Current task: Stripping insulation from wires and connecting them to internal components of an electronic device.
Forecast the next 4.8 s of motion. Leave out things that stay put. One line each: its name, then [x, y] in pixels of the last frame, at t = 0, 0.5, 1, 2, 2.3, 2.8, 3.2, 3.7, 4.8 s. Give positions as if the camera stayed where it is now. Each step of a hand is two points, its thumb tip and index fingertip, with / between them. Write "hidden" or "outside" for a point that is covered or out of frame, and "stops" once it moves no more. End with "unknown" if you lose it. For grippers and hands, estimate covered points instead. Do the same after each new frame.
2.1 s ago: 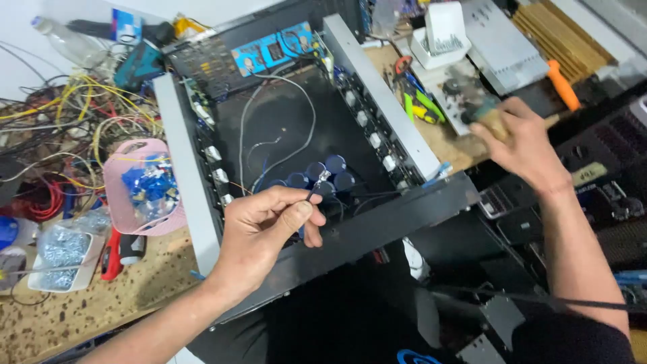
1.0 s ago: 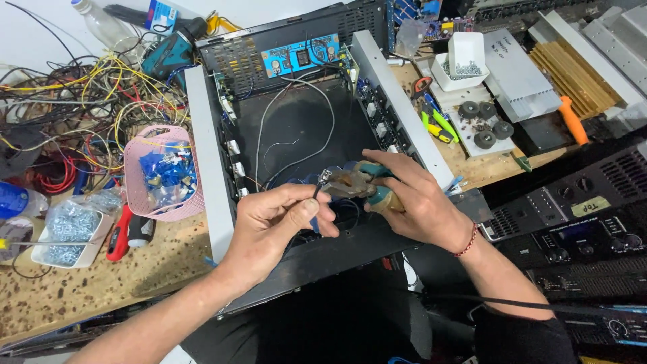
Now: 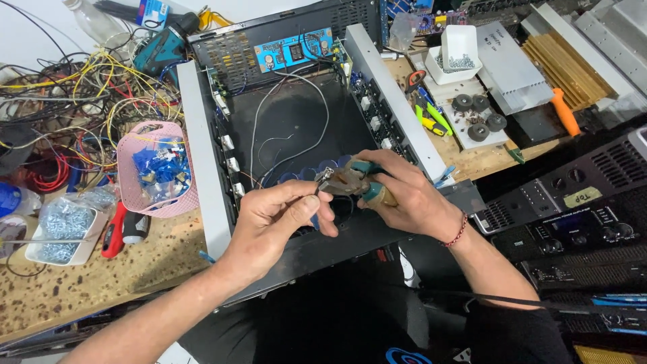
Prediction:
teal-handled pliers: [360, 183] [362, 185] [365, 189] [356, 186] [357, 185] [352, 181] [350, 185] [351, 184] [344, 185]
black wire with spade terminal and light blue sleeve: [317, 191] [319, 194] [325, 197] [316, 190] [315, 190] [309, 185] [310, 190] [309, 187] [301, 186]
left hand: [314, 200]/[333, 197] [321, 208]/[336, 201] [326, 210]/[342, 202] [314, 202]/[327, 195] [316, 201]/[327, 195] [313, 198]/[324, 194] [314, 202]/[323, 197] [311, 194]/[319, 190] [304, 188]/[310, 198]
right hand: [353, 198]/[370, 187] [361, 190]/[372, 186] [368, 187]/[377, 188] [359, 191]/[369, 190] [365, 190]/[371, 191] [350, 188]/[363, 189] [350, 192]/[359, 194] [348, 191]/[363, 192] [342, 194]/[350, 192]

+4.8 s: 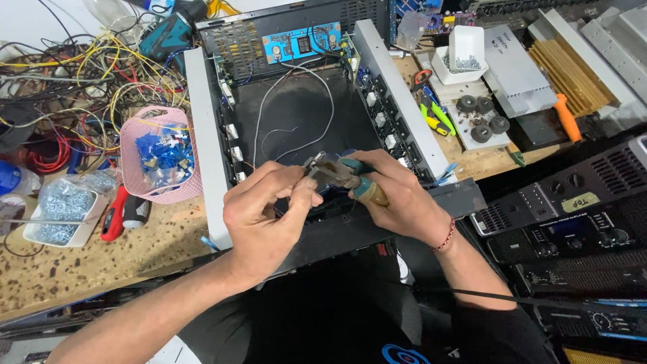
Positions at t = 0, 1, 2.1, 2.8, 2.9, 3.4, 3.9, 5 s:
right hand: [346, 186]/[354, 185] [367, 187]/[372, 183] [367, 178]/[373, 181] [370, 186]/[375, 185] [370, 186]/[376, 185] [372, 187]/[376, 187] [368, 184]/[373, 190] [369, 182]/[368, 185]

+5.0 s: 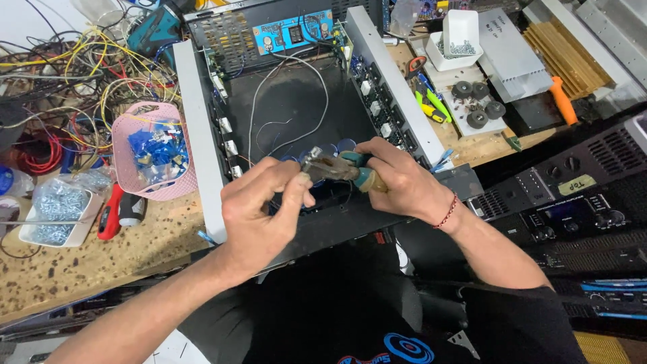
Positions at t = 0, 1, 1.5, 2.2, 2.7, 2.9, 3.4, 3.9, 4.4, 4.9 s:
teal-handled pliers: [348, 170] [345, 159] [347, 161] [346, 156] [358, 161] stops
black wire with spade terminal and light blue sleeve: [305, 168] [295, 163] [299, 164] [300, 163] [312, 174] [315, 178] [317, 184] [317, 182] [316, 175] [313, 168]
left hand: [301, 173]/[312, 184] [288, 170]/[305, 177] [293, 172]/[306, 178] [291, 165]/[308, 171] [305, 174]/[313, 194] [309, 180]/[315, 201] [312, 184]/[314, 203] [312, 182]/[316, 200] [310, 179]/[318, 194] [310, 171]/[322, 181]
right hand: [366, 170]/[366, 174] [359, 167]/[361, 162] [362, 164]/[364, 165] [355, 160]/[356, 155] [369, 171]/[366, 157] [374, 170]/[365, 157] stops

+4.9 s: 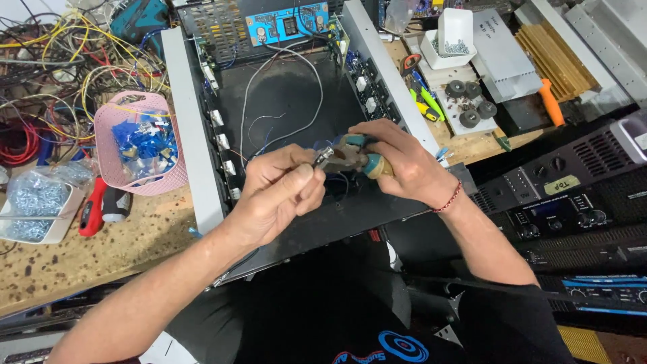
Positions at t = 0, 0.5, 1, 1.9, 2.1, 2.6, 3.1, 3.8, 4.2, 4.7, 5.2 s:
teal-handled pliers: [360, 159] [360, 135] [548, 112] [436, 122] [443, 132] stops
black wire with spade terminal and light blue sleeve: [314, 165] [303, 147] [283, 172] [298, 170] [293, 162] [337, 141] [298, 124] [271, 125] [265, 118] [289, 125] [282, 129]
left hand: [311, 168]/[323, 178] [300, 166]/[315, 158] [282, 180]/[298, 169] [336, 190]/[332, 166] [328, 180]/[325, 169] [321, 151]/[320, 129] [306, 131]/[300, 117] [265, 111]/[246, 103] [258, 96]/[233, 97] [291, 128]/[264, 119] [284, 126]/[260, 127]
right hand: [376, 163]/[367, 155] [373, 145]/[371, 144] [525, 107]/[536, 103] [436, 132]/[434, 120] [449, 111]/[450, 108] [338, 156]/[342, 159] [323, 153]/[324, 152] [307, 162]/[307, 160] [302, 159]/[307, 160] [287, 99]/[284, 96] [292, 98]/[289, 120]

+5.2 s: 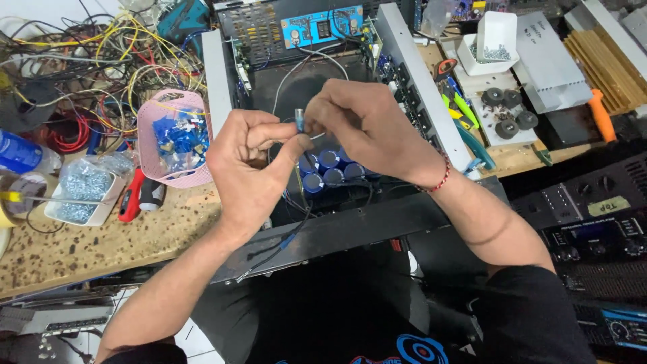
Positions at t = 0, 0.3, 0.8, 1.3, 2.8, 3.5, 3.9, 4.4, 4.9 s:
black wire with spade terminal and light blue sleeve: [302, 136] [298, 134] [302, 140] [296, 136] [286, 133] hidden hidden hidden hidden
black wire with spade terminal and dark blue sleeve: [282, 246] [282, 246] [282, 246] [282, 246] [282, 246] [285, 244] [294, 161] [291, 163] [275, 157]
left hand: [305, 133]/[281, 133] [295, 132]/[268, 108] [302, 130]/[270, 120] [290, 125]/[254, 118] [207, 91]/[192, 73] [220, 158]/[223, 148] [276, 181]/[274, 158] [301, 170]/[291, 157] [282, 161]/[265, 143]
right hand: [313, 107]/[309, 128] [311, 161]/[312, 177] [309, 159]/[318, 180] [307, 155]/[330, 180] [308, 157]/[333, 175] [300, 230]/[286, 230] [306, 177]/[329, 195] [307, 175]/[303, 183] [297, 175]/[292, 180]

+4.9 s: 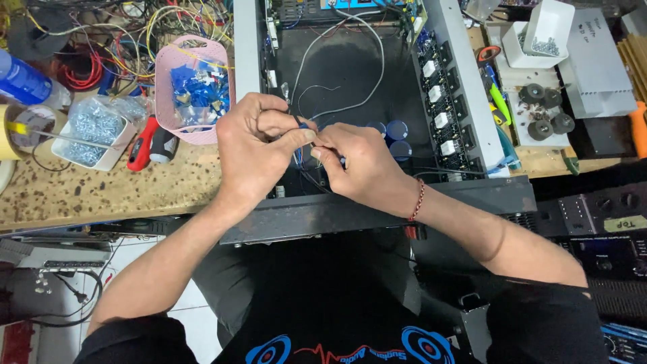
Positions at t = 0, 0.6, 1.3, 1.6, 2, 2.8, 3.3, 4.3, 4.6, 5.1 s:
black wire with spade terminal and dark blue sleeve: [301, 124] [287, 107] [304, 88] [284, 92] [280, 100] [280, 105] [283, 108] [281, 108] [278, 104] [279, 102]
left hand: [310, 129]/[295, 107] [297, 114]/[274, 86] [288, 114]/[289, 88] [285, 99]/[264, 77] [283, 102]/[255, 89] [282, 109]/[252, 99] [286, 115]/[259, 107] [284, 117]/[257, 103] [287, 112]/[252, 90] [287, 106]/[249, 79]
right hand: [322, 147]/[316, 151] [296, 124]/[298, 140] [306, 97]/[296, 116] [294, 110]/[287, 116] [292, 116]/[291, 120] [295, 120]/[289, 124] [296, 121]/[288, 126] [300, 128]/[291, 127] [301, 126]/[291, 126] [298, 123]/[287, 123]

